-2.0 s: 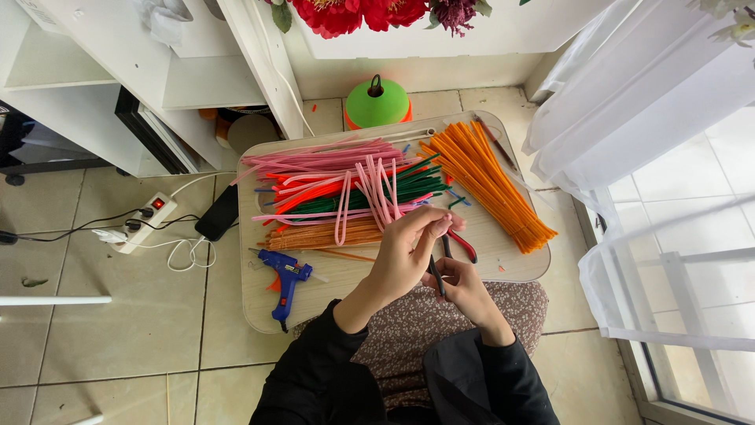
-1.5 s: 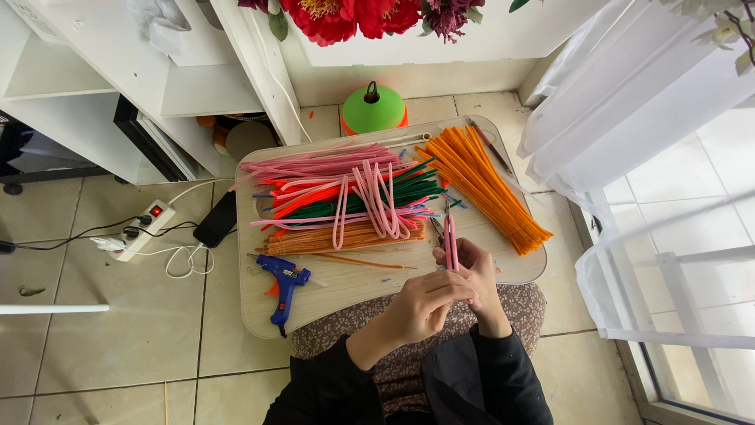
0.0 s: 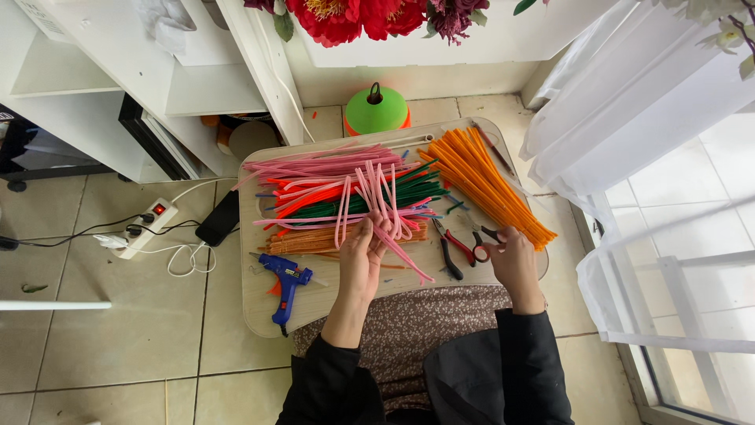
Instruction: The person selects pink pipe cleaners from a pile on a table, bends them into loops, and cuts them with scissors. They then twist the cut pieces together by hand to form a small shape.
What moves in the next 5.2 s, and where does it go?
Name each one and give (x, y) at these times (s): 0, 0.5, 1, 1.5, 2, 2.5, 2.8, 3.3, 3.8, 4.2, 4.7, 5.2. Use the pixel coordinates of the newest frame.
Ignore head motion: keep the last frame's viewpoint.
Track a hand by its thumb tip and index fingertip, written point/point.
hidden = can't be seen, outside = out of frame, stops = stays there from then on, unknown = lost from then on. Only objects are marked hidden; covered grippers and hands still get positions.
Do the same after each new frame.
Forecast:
pink pipe cleaner piece: (401, 253) (400, 285) (429, 288) (356, 273) (333, 287) (348, 278) (361, 257) (387, 280) (390, 278) (392, 277) stops
pink pipe cleaner piece: (399, 256) (399, 297) (405, 301) (333, 276) (299, 281) (318, 275) (338, 258) (357, 280) (378, 302) (383, 298) stops
left hand: (369, 220)/(379, 217) (378, 252)/(383, 245) (398, 291)/(410, 298) (336, 271)/(351, 274) (309, 272)/(325, 278) (323, 261)/(339, 259) (317, 243)/(328, 237) (346, 266)/(361, 264) (380, 259)/(382, 250) (383, 256)/(384, 250) stops
right hand: (483, 246)/(499, 235) (415, 308)/(407, 310) (454, 272)/(453, 272) (371, 231)/(374, 196) (347, 213)/(313, 193) (327, 228)/(314, 181) (379, 225)/(371, 226) (429, 279)/(424, 274) (384, 263)/(388, 253) (385, 259)/(387, 253) (389, 262)/(399, 248) (393, 264)/(403, 257)

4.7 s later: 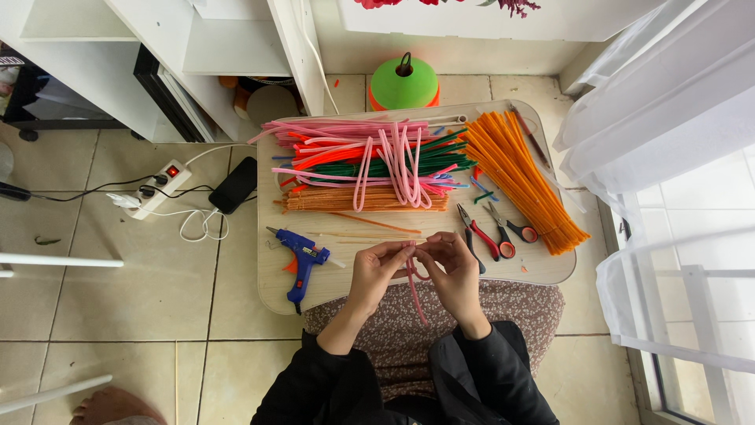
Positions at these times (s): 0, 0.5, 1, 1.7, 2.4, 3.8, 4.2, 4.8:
pink pipe cleaner piece: (419, 270) (423, 273) (421, 284) (419, 290) (422, 285) (453, 243) (441, 260) (438, 263)
pink pipe cleaner piece: (415, 295) (419, 298) (414, 309) (403, 306) (408, 297) (425, 255) stops
left hand: (414, 248)/(413, 242) (417, 251)/(418, 243) (426, 263)/(425, 250) (425, 273)/(405, 248) (427, 273)/(403, 250) (435, 241)/(421, 210) (435, 237)/(432, 228) (443, 241)/(436, 233)
right hand: (417, 255)/(429, 241) (421, 257)/(431, 250) (432, 254)/(427, 249) (434, 266)/(429, 266) (441, 257)/(432, 263) (455, 244)/(458, 236) (448, 246)/(449, 238) (439, 253)/(438, 251)

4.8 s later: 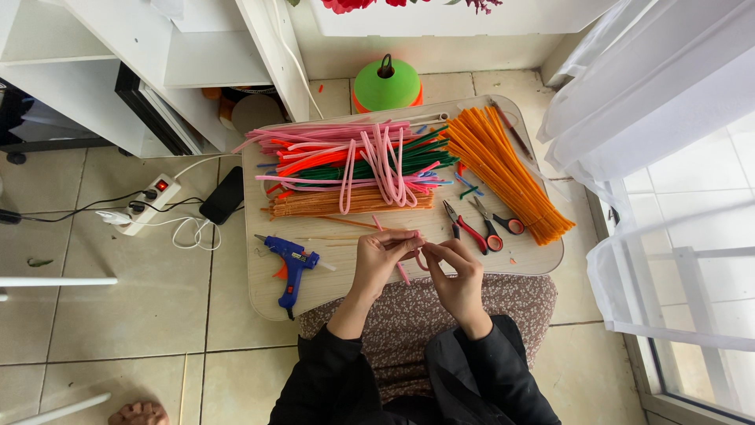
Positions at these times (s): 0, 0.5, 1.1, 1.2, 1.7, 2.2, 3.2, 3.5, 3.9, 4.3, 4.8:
pink pipe cleaner piece: (422, 260) (422, 253) (427, 249) (427, 249) (424, 247) (425, 248) (418, 252) (421, 254) (416, 259) (413, 260) (419, 243)
left hand: (426, 238)/(419, 231) (421, 235)/(419, 230) (429, 241)/(425, 235) (427, 241)/(423, 234) (423, 243)/(420, 236) (418, 241)/(416, 237) (407, 240)/(406, 239) (406, 242)/(404, 242) (403, 247)/(401, 245) (401, 248)/(398, 246) (365, 242)/(368, 237)
right hand: (423, 250)/(422, 248) (422, 248)/(417, 244) (424, 246)/(424, 244) (425, 247)/(425, 245) (421, 252)/(419, 245) (435, 240)/(428, 236) (424, 267)/(423, 257) (426, 266)/(430, 255) (426, 271)/(424, 267) (425, 273)/(423, 270) (406, 279)/(416, 267)

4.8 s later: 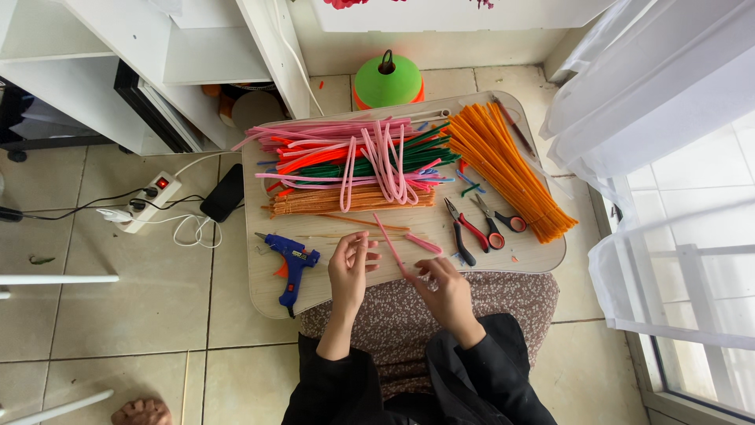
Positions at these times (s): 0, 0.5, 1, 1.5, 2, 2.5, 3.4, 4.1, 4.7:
pink pipe cleaner piece: (392, 247) (383, 255) (393, 262) (398, 261) (393, 250) (389, 245) (403, 267) (407, 276) (415, 274)
left hand: (365, 239)/(368, 234) (387, 270)/(380, 241) (374, 243)/(374, 233) (367, 238)/(366, 230) (357, 232)/(354, 224) (349, 229)/(346, 221) (407, 246)/(404, 241) (414, 250)/(411, 247) (415, 255)/(412, 251)
right hand: (406, 276)/(417, 265) (408, 282)/(409, 280) (411, 276)/(407, 273) (408, 272)/(409, 254) (402, 270)/(407, 248) (417, 263)/(434, 223) (405, 254)/(406, 249) (410, 257)/(405, 257) (412, 263)/(409, 263)

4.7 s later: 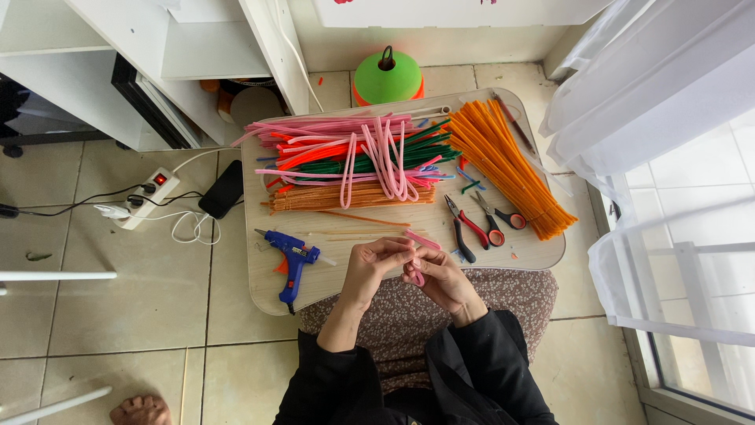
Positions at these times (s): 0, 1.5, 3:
pink pipe cleaner piece: (416, 272) (402, 256) hidden
left hand: (416, 253)/(413, 249) (393, 241)/(391, 235) (386, 245)/(377, 226)
right hand: (413, 261)/(410, 260) (407, 266)/(406, 263) (437, 242)/(437, 239)

